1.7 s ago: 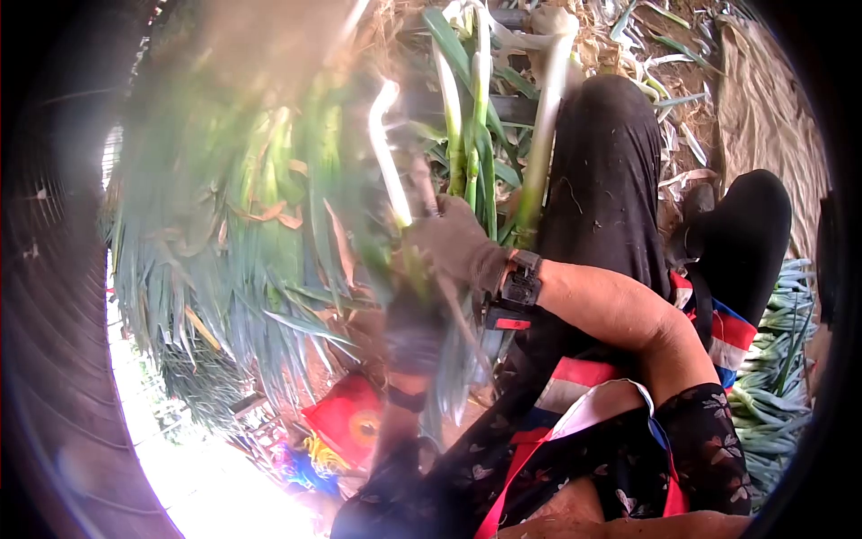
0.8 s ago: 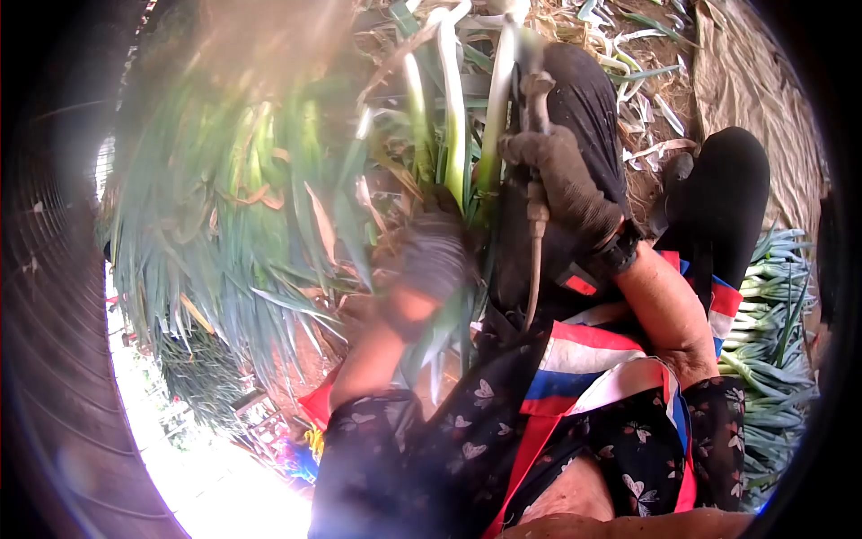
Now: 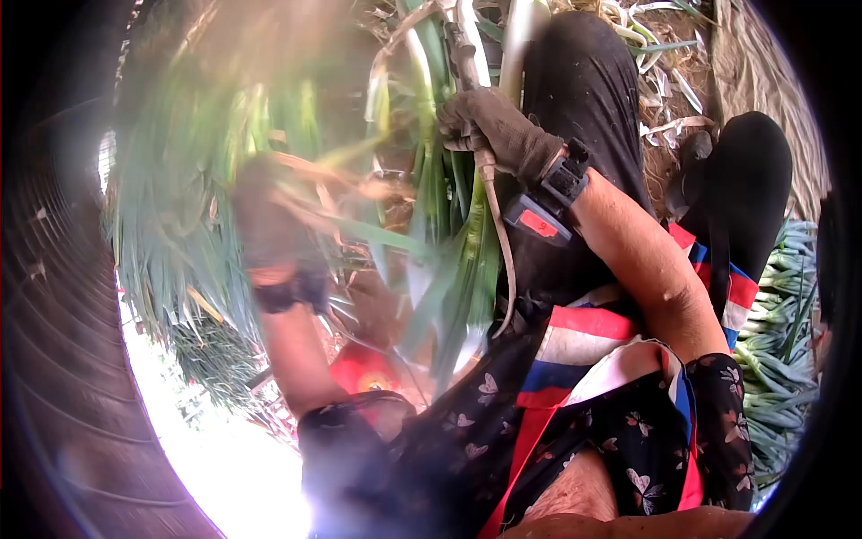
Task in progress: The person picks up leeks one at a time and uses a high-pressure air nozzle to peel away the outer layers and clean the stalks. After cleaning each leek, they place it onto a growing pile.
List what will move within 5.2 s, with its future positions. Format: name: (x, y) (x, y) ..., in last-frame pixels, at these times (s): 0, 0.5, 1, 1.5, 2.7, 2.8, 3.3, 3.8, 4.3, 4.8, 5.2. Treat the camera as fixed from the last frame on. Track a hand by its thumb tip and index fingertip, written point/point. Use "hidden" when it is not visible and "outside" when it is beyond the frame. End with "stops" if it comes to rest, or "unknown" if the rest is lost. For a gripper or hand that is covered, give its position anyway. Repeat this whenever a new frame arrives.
air nozzle with hose: (473, 101) (469, 99) (420, 157) (437, 144) (429, 188) (426, 195) (417, 188) (409, 156) (383, 116) (393, 166) (413, 170)
slender leek: hidden hidden hidden (298, 58) (367, 101) (362, 109) (366, 106) (379, 155) (391, 171) (348, 147) (361, 156)
left hand: (275, 176)/(283, 169) (292, 89)/(286, 88) (315, 103)/(281, 94) (294, 87)/(279, 84) (369, 136)/(358, 132) (364, 135)/(351, 128) (372, 133)/(357, 127) (400, 207)/(391, 195) (413, 205)/(402, 192) (368, 177)/(376, 170) (386, 203)/(387, 192)
right hand: (447, 111)/(445, 126) (442, 124)/(443, 129) (407, 191)/(409, 187) (425, 181)/(426, 179) (412, 224)/(426, 217) (409, 230)/(417, 224) (399, 217)/(403, 213) (408, 185)/(403, 189) (378, 150)/(384, 150) (383, 204)/(393, 194) (404, 208)/(405, 206)

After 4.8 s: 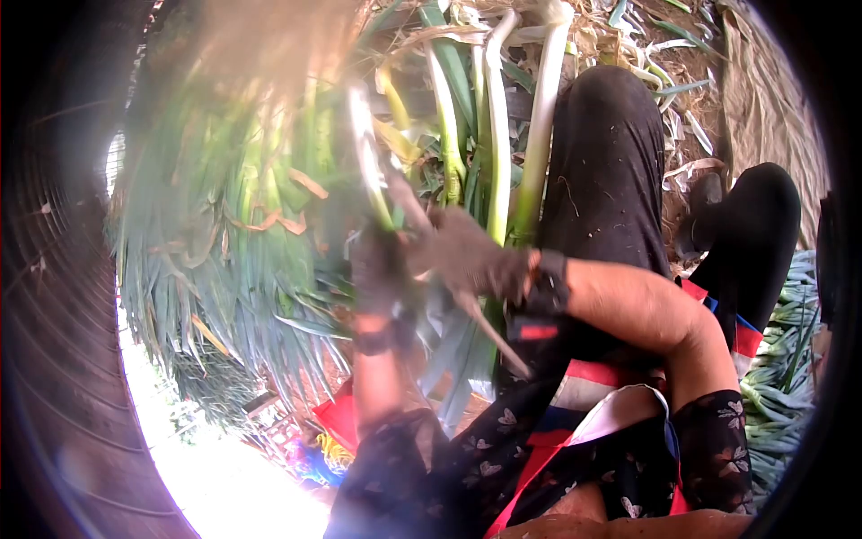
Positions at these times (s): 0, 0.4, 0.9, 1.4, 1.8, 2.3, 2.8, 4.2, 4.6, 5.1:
air nozzle with hose: (422, 226) (442, 231) (437, 222) (504, 191) (483, 201) (482, 198) (445, 256) (474, 205) (461, 243) (436, 212)
slender leek: (380, 209) (393, 223) (402, 251) (512, 161) (479, 165) stops
straight thick leek: hidden hidden hidden hidden hidden (336, 114) (398, 168) (413, 139) (414, 193) (408, 219)
left hand: (393, 232)/(400, 224) (411, 261)/(410, 248) (414, 300)/(410, 282) (456, 253)/(460, 236) (331, 148)/(307, 136) (367, 169)/(330, 151) (376, 208)/(366, 202) (413, 156)/(403, 140) (436, 220)/(419, 204) (430, 277)/(411, 259)
right hand: (410, 267)/(419, 255) (432, 271)/(432, 267) (437, 268)/(431, 265) (475, 233)/(478, 226) (461, 234)/(468, 233) (460, 228)/(468, 229) (431, 292)/(439, 287) (467, 239)/(458, 240) (449, 273)/(443, 251) (423, 245)/(427, 250)

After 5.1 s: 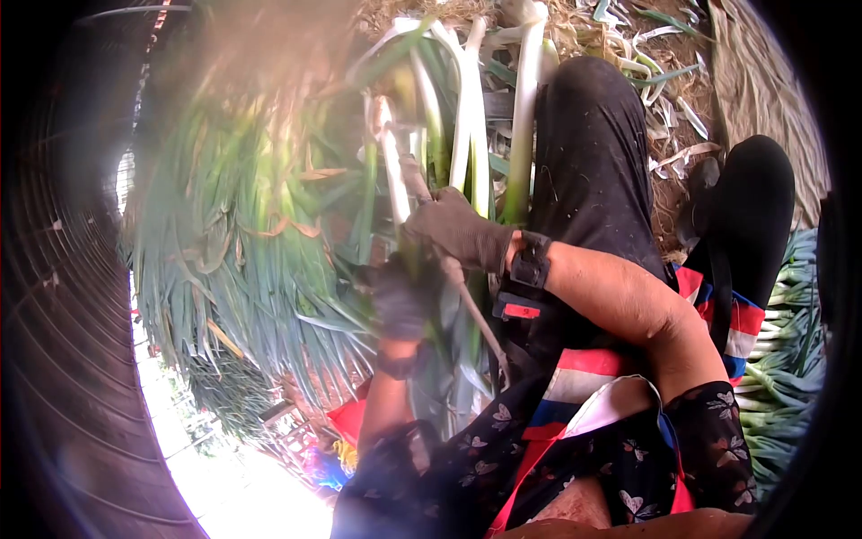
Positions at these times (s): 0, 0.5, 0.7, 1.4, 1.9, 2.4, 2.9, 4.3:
air nozzle with hose: (428, 209) (439, 214) (440, 209) (459, 194) (532, 157) (399, 196) (419, 215) (415, 224)
straight thick leek: (401, 216) (394, 247) (397, 255) (392, 224) (450, 165) (495, 181) stops
thin leek: hidden hidden hidden hidden hidden (359, 178) (365, 147) (415, 269)
left hand: (428, 271)/(409, 254) (404, 270)/(407, 254) (400, 285)/(410, 276) (410, 230)/(410, 223) (409, 194)/(418, 188) (455, 362)/(460, 324) (374, 165)/(364, 164) (427, 315)/(424, 304)
right hand: (418, 240)/(422, 245) (439, 257)/(425, 256) (430, 248)/(423, 242) (437, 228)/(444, 225) (496, 175)/(502, 186) (396, 244)/(388, 233) (422, 278)/(419, 264) (416, 259)/(414, 254)

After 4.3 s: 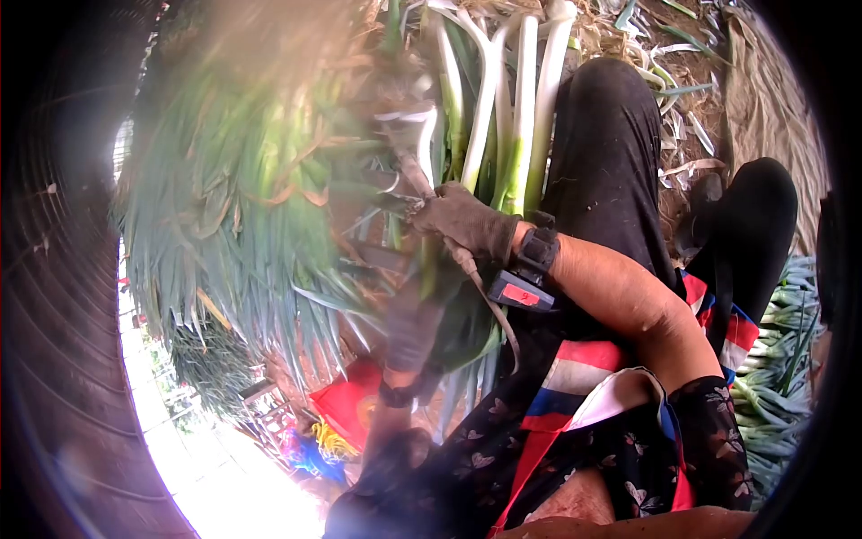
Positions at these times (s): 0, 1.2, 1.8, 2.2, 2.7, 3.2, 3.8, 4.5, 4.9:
air nozzle with hose: (428, 199) (452, 120) (492, 106) (506, 122) (525, 110) (547, 103) (658, 62) hidden hidden
thin leek: (430, 243) (423, 162) (440, 126) (445, 121) hidden hidden hidden hidden hidden
bunch of peeled leeks: hidden hidden hidden hidden (465, 123) (454, 107) (439, 135) (534, 174) (563, 178)
left hand: (432, 294)/(429, 283) (429, 194)/(436, 191) (450, 141)/(436, 133) (455, 138)/(443, 131) (473, 130)/(451, 119) (484, 116)/(452, 102) (454, 147)/(443, 124) (536, 223)/(515, 180) (547, 227)/(534, 167)
right hand: (427, 235)/(425, 230) (443, 153)/(452, 160) (488, 145)/(500, 161) (504, 183)/(507, 181) (522, 154)/(525, 169) (522, 131)/(523, 142) (645, 87)/(628, 91) (592, 22)/(589, 5) (666, 22)/(650, 13)

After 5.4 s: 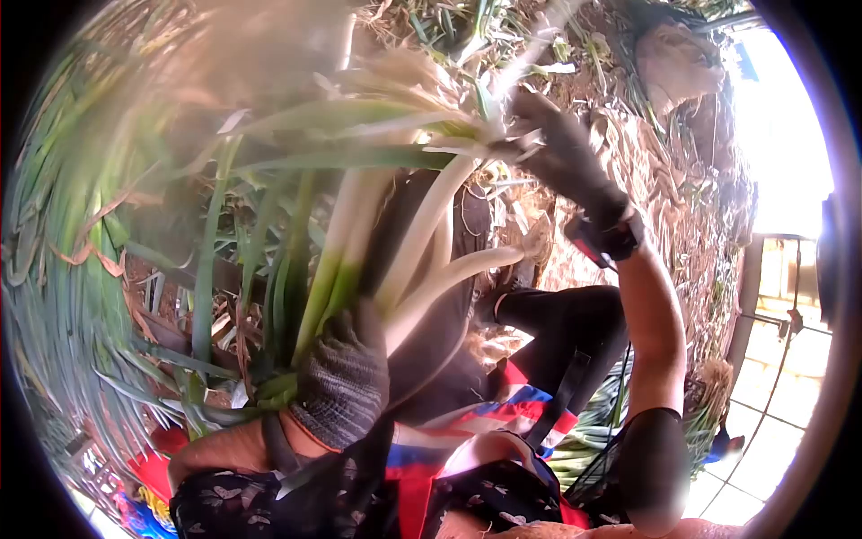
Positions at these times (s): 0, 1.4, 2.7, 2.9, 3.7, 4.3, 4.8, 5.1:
bunch of peeled leeks: (393, 317) (410, 339) outside (565, 531) hidden hidden hidden hidden
bunch of three rooted leeks: (337, 263) (337, 263) (337, 263) (337, 263) (355, 372) (288, 406) (329, 276) (333, 263)
left hand: (361, 359)/(356, 305) (373, 361)/(371, 327) (490, 350)/(501, 322) (482, 336)/(489, 309) (374, 416)/(381, 361) (307, 447)/(303, 423) (345, 295)/(329, 256) (343, 304)/(336, 259)
right hand: (498, 144)/(512, 115) (578, 109)/(578, 71) (620, 533)/outside (553, 525)/(549, 528) (629, 389)/(686, 378) (557, 106)/(567, 108) (407, 121)/(417, 94) (412, 100)/(422, 79)

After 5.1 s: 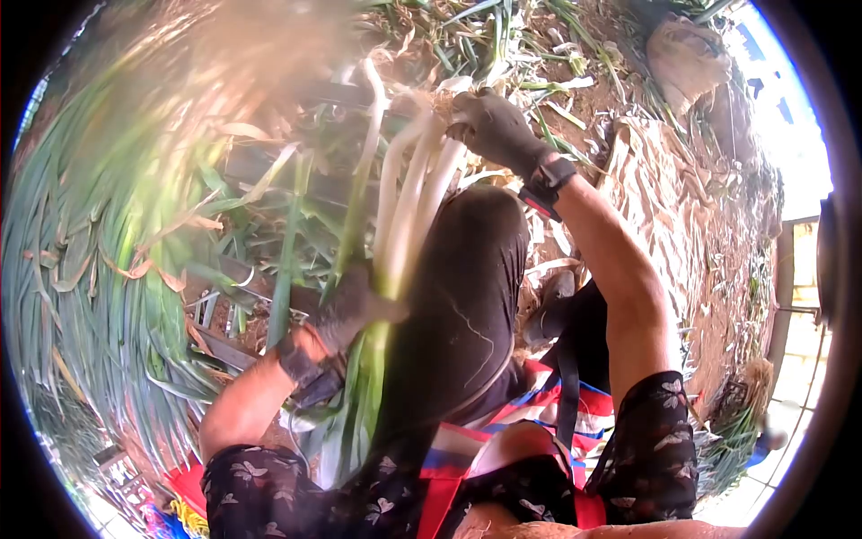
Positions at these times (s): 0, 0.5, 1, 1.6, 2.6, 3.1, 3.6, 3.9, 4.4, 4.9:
bunch of three rooted leeks: (391, 276) (412, 328) (386, 343) (374, 349) (380, 353) (367, 362) (480, 394) (703, 505) outside outside
left hand: (402, 311)/(392, 273) (429, 369)/(400, 313) (401, 384)/(403, 343) (388, 393)/(379, 335) (384, 392)/(373, 330) (385, 393)/(375, 340) (421, 375)/(414, 336) (540, 408)/(536, 369) (587, 410)/(585, 379) (434, 253)/(417, 229)
right hand: (450, 129)/(457, 109) (499, 143)/(507, 137) (499, 173)/(493, 114) (577, 100)/(583, 98) (497, 189)/(488, 174) (518, 176)/(505, 136) (525, 300)/(529, 307) (756, 453)/(759, 460) outside outside

